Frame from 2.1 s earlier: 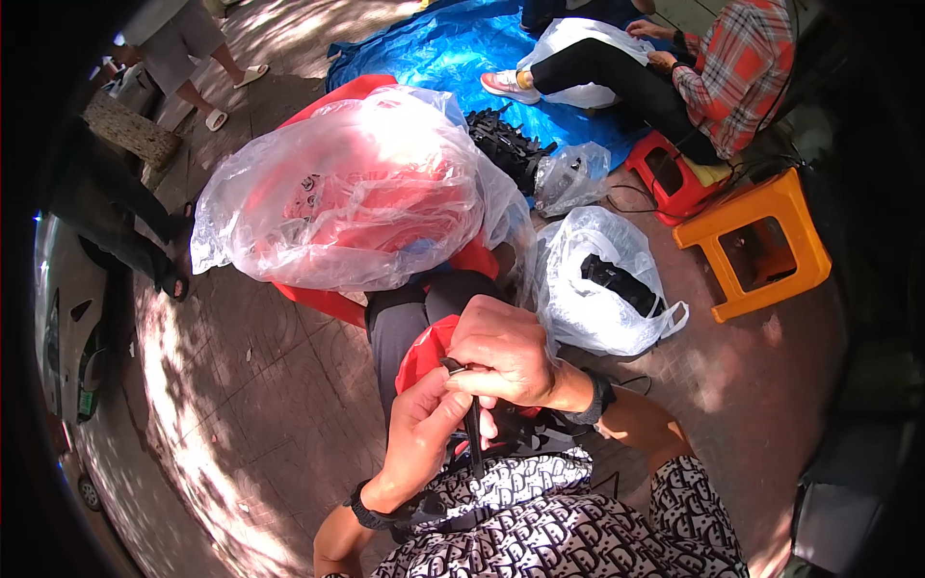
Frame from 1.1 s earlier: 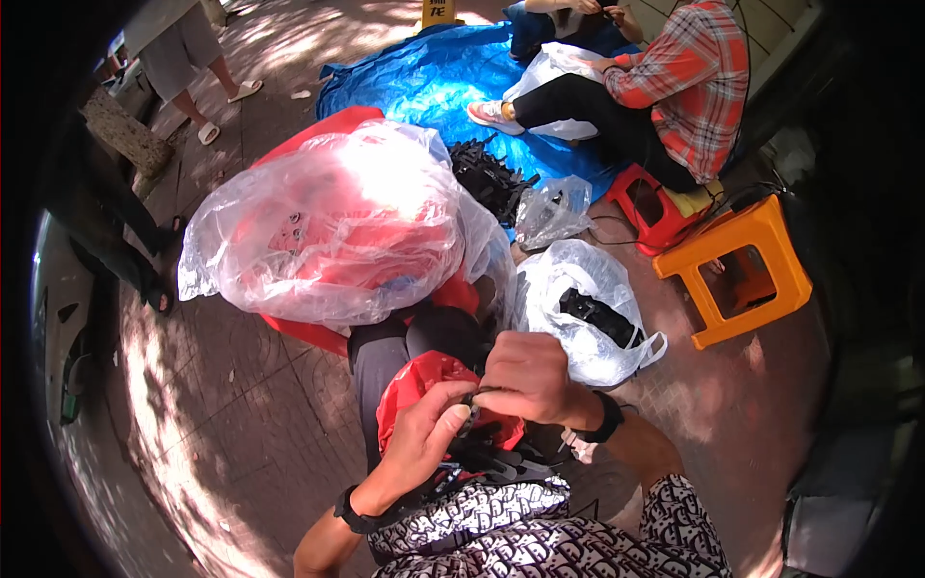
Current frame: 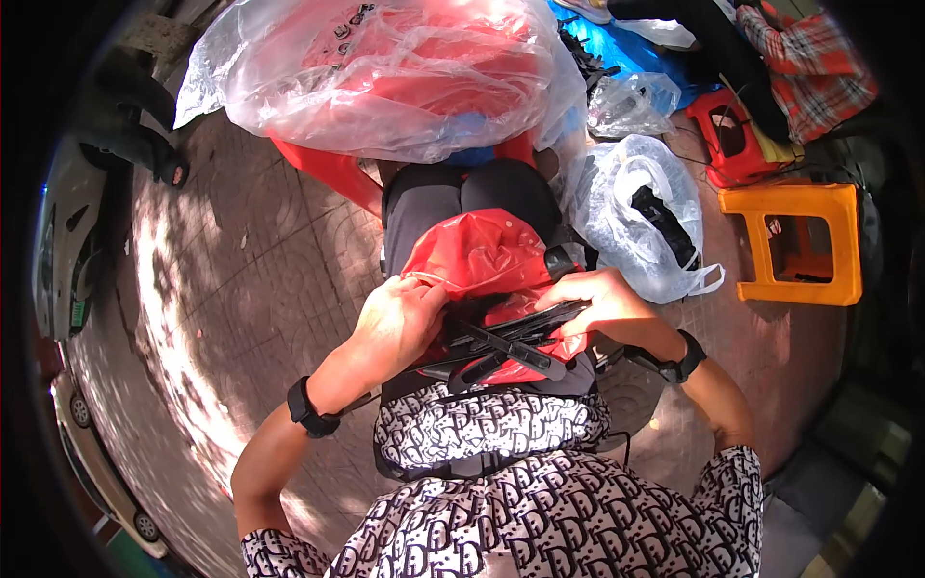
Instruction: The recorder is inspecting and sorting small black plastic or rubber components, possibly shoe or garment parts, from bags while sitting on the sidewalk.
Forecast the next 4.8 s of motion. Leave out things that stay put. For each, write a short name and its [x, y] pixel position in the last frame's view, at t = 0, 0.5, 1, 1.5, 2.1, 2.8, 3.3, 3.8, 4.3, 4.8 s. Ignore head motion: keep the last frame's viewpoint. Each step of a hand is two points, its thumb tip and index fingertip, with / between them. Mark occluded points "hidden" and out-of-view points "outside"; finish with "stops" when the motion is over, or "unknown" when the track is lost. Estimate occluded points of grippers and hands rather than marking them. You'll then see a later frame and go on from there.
bunch of black straps: [499, 341] [488, 344] [480, 330] [479, 338] [496, 323] stops
red plastic bag: [484, 266] [477, 289] [475, 290] [474, 293] [498, 289] stops
large clear plastic bag: [390, 72] [390, 72] [390, 72] [390, 72] [391, 72] [390, 103] stops
small clear bag of buckles: [632, 105] [632, 105] [632, 105] [632, 105] [632, 105] [634, 100] [641, 78] [626, 105] stops
left hand: [437, 316]/[438, 304] [466, 344]/[458, 320] [450, 392]/[451, 370] [397, 239]/[406, 219] [362, 38]/[362, 27] [455, 196]/[467, 179] [409, 270]/[424, 252] [343, 337]/[343, 326] [352, 329]/[346, 330] [368, 306]/[365, 302]
right hand: [568, 329]/[539, 303] [525, 360]/[504, 321] [543, 334]/[518, 314] [544, 330]/[516, 320] [577, 294]/[566, 268] [638, 118]/[637, 117] [629, 123]/[621, 106] [614, 130]/[614, 123] [616, 114]/[630, 96] [611, 124]/[625, 104]

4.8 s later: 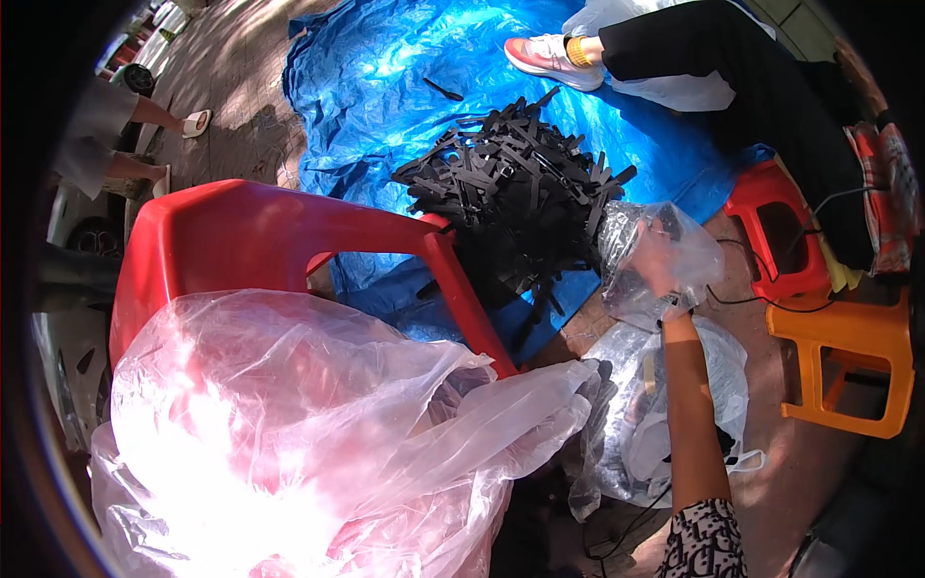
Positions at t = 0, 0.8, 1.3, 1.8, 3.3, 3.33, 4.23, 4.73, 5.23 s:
large clear plastic bag: [303, 441] [303, 441] [303, 441] [303, 441] [261, 441] [257, 444] [324, 434] [297, 418] [298, 433]
small clear bag of buckles: [653, 260] [643, 262] [651, 272] [678, 342] [678, 342] [678, 342] [647, 266] [651, 266] [633, 259]
handful of metal buckles: hidden hidden [645, 276] [676, 328] [189, 510] [186, 527] hidden hidden hidden
left hand: [373, 574]/[369, 564] [377, 539]/[375, 527] [391, 536]/[391, 525] [419, 569]/[419, 558] [183, 514]/[171, 480] [191, 521]/[176, 488] [214, 541]/[178, 492] [185, 524]/[165, 496] [220, 538]/[188, 509]
right hand: [625, 257]/[640, 222] [608, 267]/[617, 242] [645, 265]/[644, 251] [677, 328]/[680, 310] [239, 534]/[151, 485] [246, 554]/[151, 511] [632, 256]/[632, 247] [608, 274]/[620, 243] [602, 290]/[610, 261]

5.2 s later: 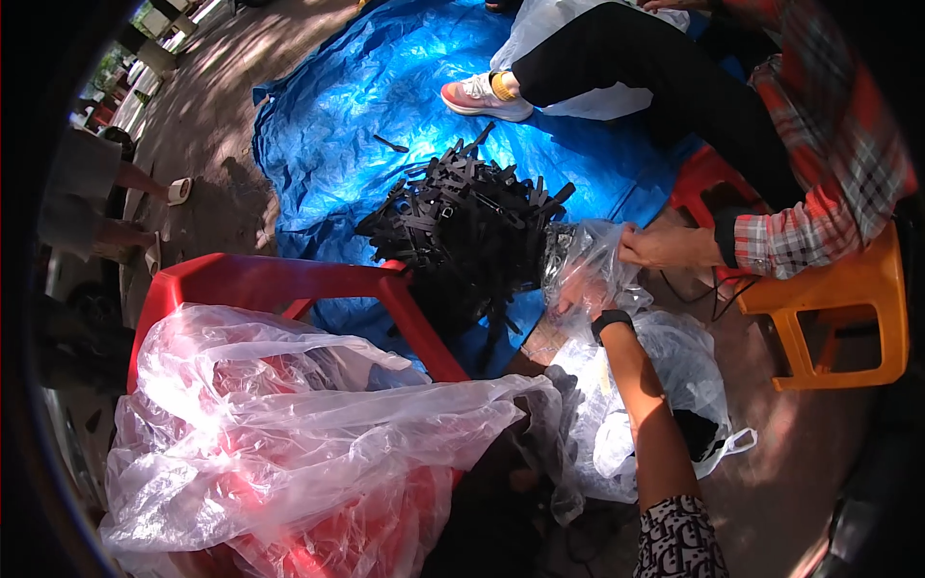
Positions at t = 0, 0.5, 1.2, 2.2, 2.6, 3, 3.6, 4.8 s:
large clear plastic bag: [289, 448] [278, 450] [291, 445] [231, 437] [249, 419] [258, 401] stops
handful of metal buckles: hidden hidden [663, 302] [180, 424] [190, 412] hidden hidden hidden
left hand: [219, 524]/[195, 504] [211, 524]/[185, 502] [231, 514]/[199, 478] [157, 437]/[157, 406] [204, 444]/[193, 407] [217, 401]/[205, 373] [175, 407]/[186, 390] [168, 505]/[177, 490]
right hand: [566, 306]/[571, 277] [560, 285]/[556, 269] [657, 291]/[662, 271] [197, 454]/[170, 411] [213, 434]/[177, 387] [274, 468]/[243, 439] [461, 541]/[435, 519] unknown

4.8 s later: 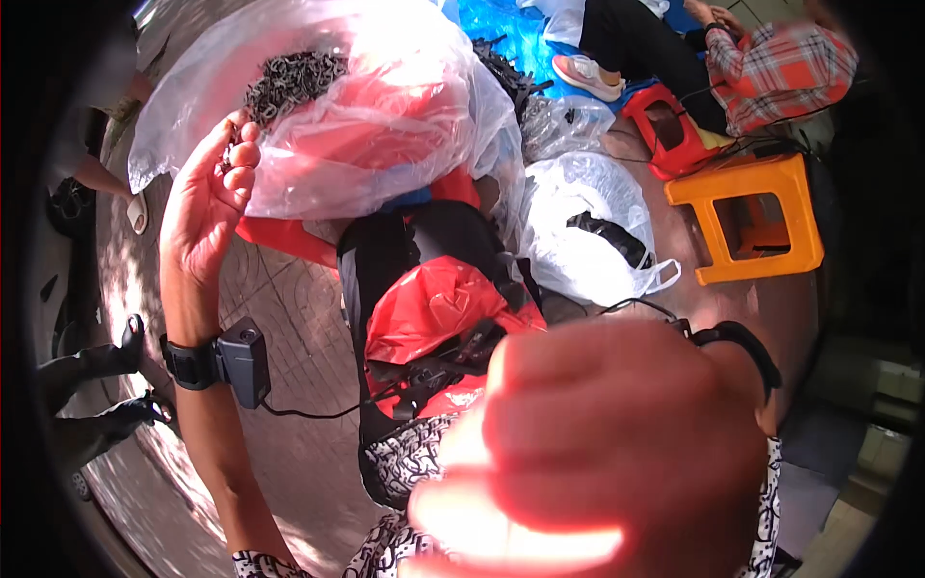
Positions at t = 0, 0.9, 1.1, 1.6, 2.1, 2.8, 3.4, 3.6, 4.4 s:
few metal buckles: [231, 147] [368, 399] [384, 401] [400, 382] [420, 359] hidden hidden hidden hidden
single metal buckle: hidden hidden hidden hidden [437, 335] [405, 305] [406, 301] [409, 293] [414, 301]
black strap: hidden hidden hidden [449, 329] [484, 310] [449, 325] [447, 309] [448, 306] [454, 320]
left hand: [225, 133]/[246, 123] [375, 367]/[390, 358] [397, 371]/[407, 363] [457, 365]/[460, 357] [430, 332]/[451, 316] [395, 305]/[400, 294] [405, 300]/[406, 289] [398, 296]/[405, 286] [409, 302]/[415, 286]
right hand: [484, 493]/[451, 480] [486, 354]/[478, 346] [484, 354]/[484, 347] [477, 344]/[478, 332] [469, 315]/[460, 305] [440, 328]/[418, 300] [438, 304]/[413, 281] [446, 303]/[420, 282] [434, 318]/[413, 266]

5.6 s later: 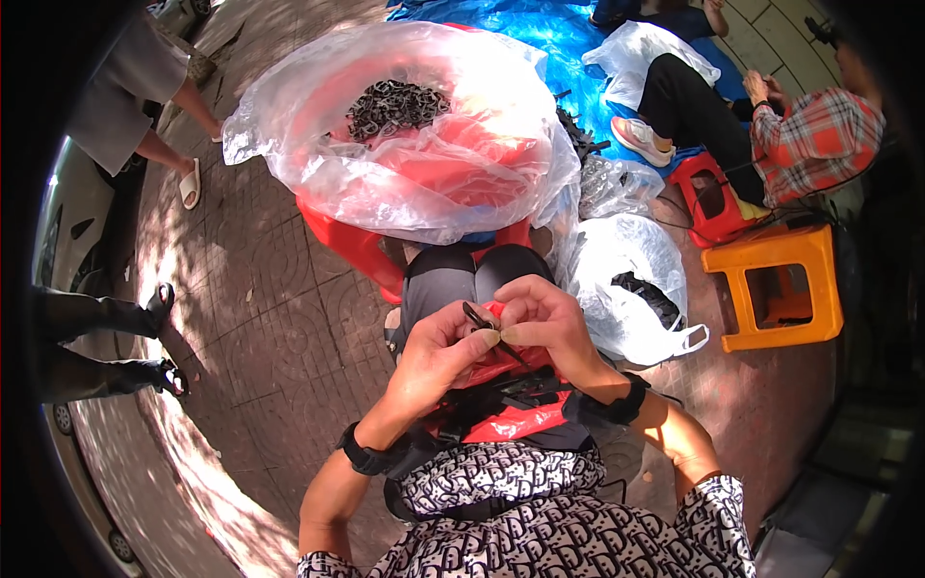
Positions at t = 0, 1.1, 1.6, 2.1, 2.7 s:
single metal buckle: [476, 325] [497, 354] [506, 379] [489, 389] [489, 375]
black strap: [494, 337] [508, 351] [515, 379] [508, 389] [508, 376]
left hand: [493, 330]/[494, 331] [512, 369]/[505, 343] [514, 396]/[515, 365] [518, 406]/[505, 380] [506, 390]/[499, 366]
right hand: [502, 326]/[505, 318] [517, 332]/[520, 329] [520, 377]/[531, 387] [524, 389]/[532, 396] [523, 378]/[528, 385]

